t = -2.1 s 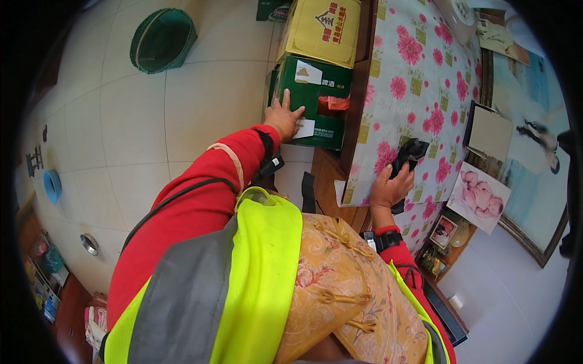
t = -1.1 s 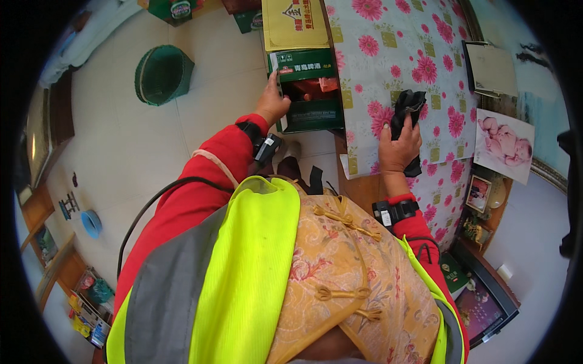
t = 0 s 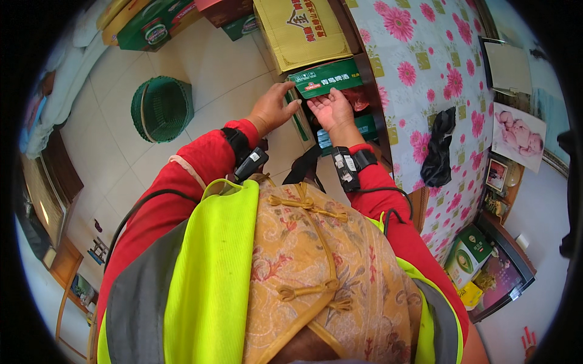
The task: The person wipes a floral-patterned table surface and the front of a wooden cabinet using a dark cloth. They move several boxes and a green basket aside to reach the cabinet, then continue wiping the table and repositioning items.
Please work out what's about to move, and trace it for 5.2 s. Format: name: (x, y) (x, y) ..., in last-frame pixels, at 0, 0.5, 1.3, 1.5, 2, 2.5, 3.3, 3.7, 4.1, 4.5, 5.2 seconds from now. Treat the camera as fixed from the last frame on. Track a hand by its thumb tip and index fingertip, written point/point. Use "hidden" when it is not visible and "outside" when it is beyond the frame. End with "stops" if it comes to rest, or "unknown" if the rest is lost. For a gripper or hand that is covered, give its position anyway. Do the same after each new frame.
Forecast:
left hand: (296, 103)/(291, 84) (299, 95)/(291, 89) (306, 90)/(303, 87) (306, 89)/(303, 88) (322, 82)/(315, 81) (321, 90)/(309, 83) (324, 142)/(325, 133) (329, 144)/(324, 126) (330, 142)/(323, 125) stops
right hand: (330, 87)/(322, 86) (323, 79)/(318, 74) (324, 139)/(325, 134) (333, 163)/(333, 147) (331, 162)/(335, 153) (331, 152)/(338, 152) (338, 161)/(342, 154) (348, 152)/(360, 152) (347, 158)/(354, 153) (348, 159)/(353, 153) (334, 155)/(330, 154)

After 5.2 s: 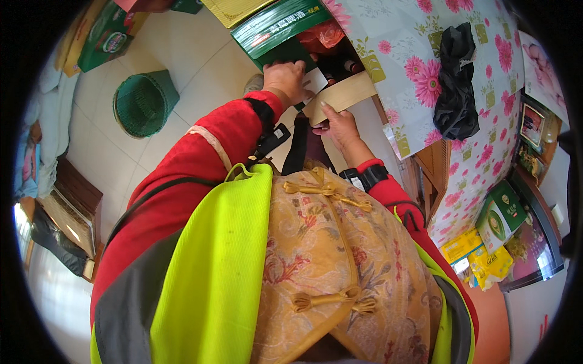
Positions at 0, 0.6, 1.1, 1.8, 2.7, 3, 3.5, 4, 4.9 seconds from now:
black cloth: (457, 84) (457, 84) (457, 84) (457, 84) (457, 84) (457, 84) (457, 84) (458, 62) (416, 41)
left hand: (309, 93)/(297, 72) (308, 93)/(296, 72) (307, 93)/(297, 72) (303, 99)/(298, 74) (303, 80)/(302, 75) (305, 74)/(303, 64) (306, 79)/(310, 40) (320, 88)/(324, 44) (175, 138)/(165, 128)
right hand: (323, 106)/(321, 106) (318, 105)/(317, 104) (319, 111)/(318, 111) (320, 111)/(318, 110) (306, 86)/(325, 92) (299, 84)/(338, 78) (298, 90)/(340, 78) (437, 72)/(464, 58) (400, 62)/(407, 40)

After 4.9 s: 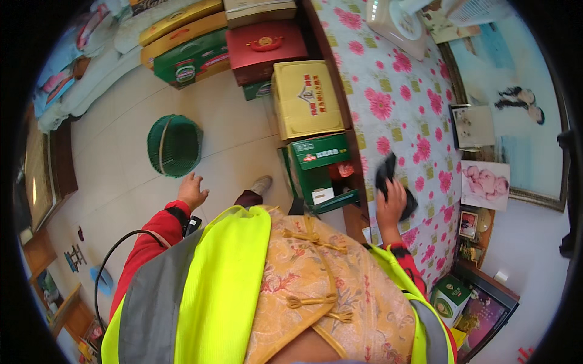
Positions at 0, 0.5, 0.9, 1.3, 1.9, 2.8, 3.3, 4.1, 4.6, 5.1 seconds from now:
black cloth: (392, 180) (376, 111) (401, 181) (402, 148) (387, 81) (381, 87) (379, 100) (379, 107) (353, 57) (336, 13)
green woven basket: (175, 146) (175, 146) (175, 146) (175, 146) (177, 149) (166, 81) (161, 27) outside outside outside
left hand: (206, 191)/(200, 178) (209, 211)/(203, 204) (210, 220)/(205, 215) (187, 193)/(184, 192) (181, 158)/(175, 156) (146, 75)/(147, 78) (144, 3)/(141, 7) unknown
right hand: (380, 192)/(388, 180) (366, 119)/(371, 105) (392, 188)/(402, 176) (392, 148)/(405, 145) (380, 84)/(394, 84) (369, 89)/(384, 85) (363, 95)/(380, 89) (365, 101)/(382, 101) (337, 52)/(352, 48) (325, 18)/(333, 12)

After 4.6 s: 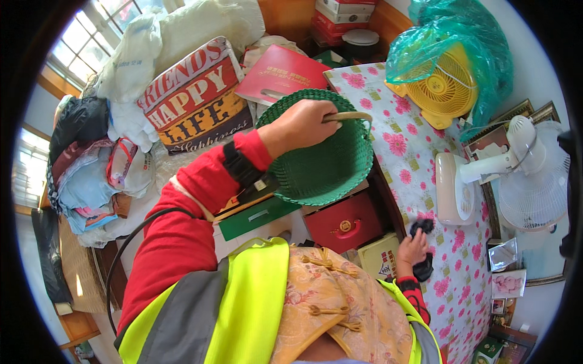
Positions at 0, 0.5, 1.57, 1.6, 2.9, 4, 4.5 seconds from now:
black cloth: (423, 241) (412, 196) (412, 191) (412, 190) (462, 286) (449, 231) (436, 183)
green woven basket: (316, 150) (315, 142) (318, 137) stops
left hand: (337, 126)/(330, 120) (328, 102)/(320, 101) (348, 187)/(360, 173) (358, 201)/(371, 190) (404, 184)/(403, 179) (403, 184)/(404, 181) (403, 188)/(405, 183)
right hand: (410, 237)/(420, 229) (399, 201)/(404, 191) (403, 202)/(409, 193) (400, 197)/(406, 188) (448, 290)/(456, 289) (413, 246)/(422, 234) (409, 200)/(414, 188)

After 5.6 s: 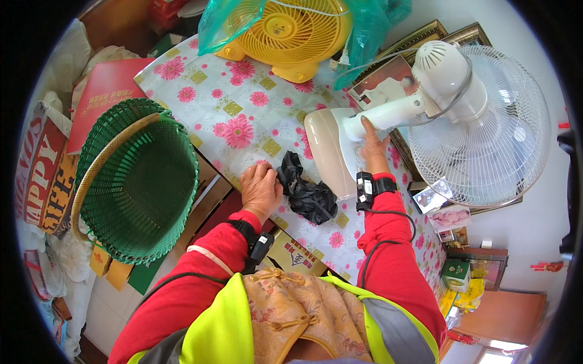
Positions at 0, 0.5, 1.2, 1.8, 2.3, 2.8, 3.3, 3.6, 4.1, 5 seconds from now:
black cloth: (306, 191) (306, 191) (306, 191) (306, 191) (306, 191) (306, 191) (306, 191) (306, 191) (306, 191) (390, 209)
white electric table fan: (433, 111) (426, 110) (419, 90) (391, 65) (385, 72) (376, 72) (371, 67) (382, 66) (384, 87) (405, 80)
left hand: (276, 183)/(275, 176) (275, 182)/(275, 175) (274, 183)/(274, 176) (275, 184)/(275, 176) (275, 183)/(275, 174) (278, 183)/(275, 175) (279, 182)/(276, 177) (280, 183)/(276, 178) (274, 179)/(272, 174) (261, 171)/(258, 169)
right hand: (364, 117)/(372, 116) (359, 121)/(367, 117) (334, 108)/(341, 103) (312, 97)/(321, 87) (306, 105)/(315, 92) (296, 104)/(304, 93) (295, 102)/(302, 95) (306, 105)/(314, 92) (307, 109)/(319, 95) (374, 195)/(381, 191)

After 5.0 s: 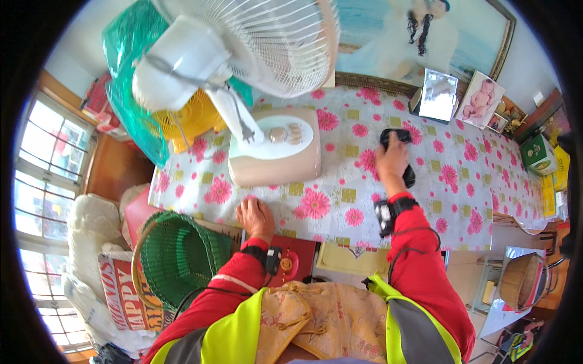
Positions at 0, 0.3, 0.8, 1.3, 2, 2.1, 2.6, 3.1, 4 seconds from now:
black cloth: (397, 147) (346, 129) (375, 108) (407, 170) (441, 202) (447, 205) (396, 210) (320, 219) (376, 189)
right hand: (379, 146)/(384, 137) (332, 135)/(327, 124) (360, 111)/(358, 104) (391, 183)/(393, 167) (430, 205)/(435, 197) (433, 205)/(439, 197) (391, 219)/(391, 207) (318, 233)/(311, 216) (374, 206)/(372, 193)

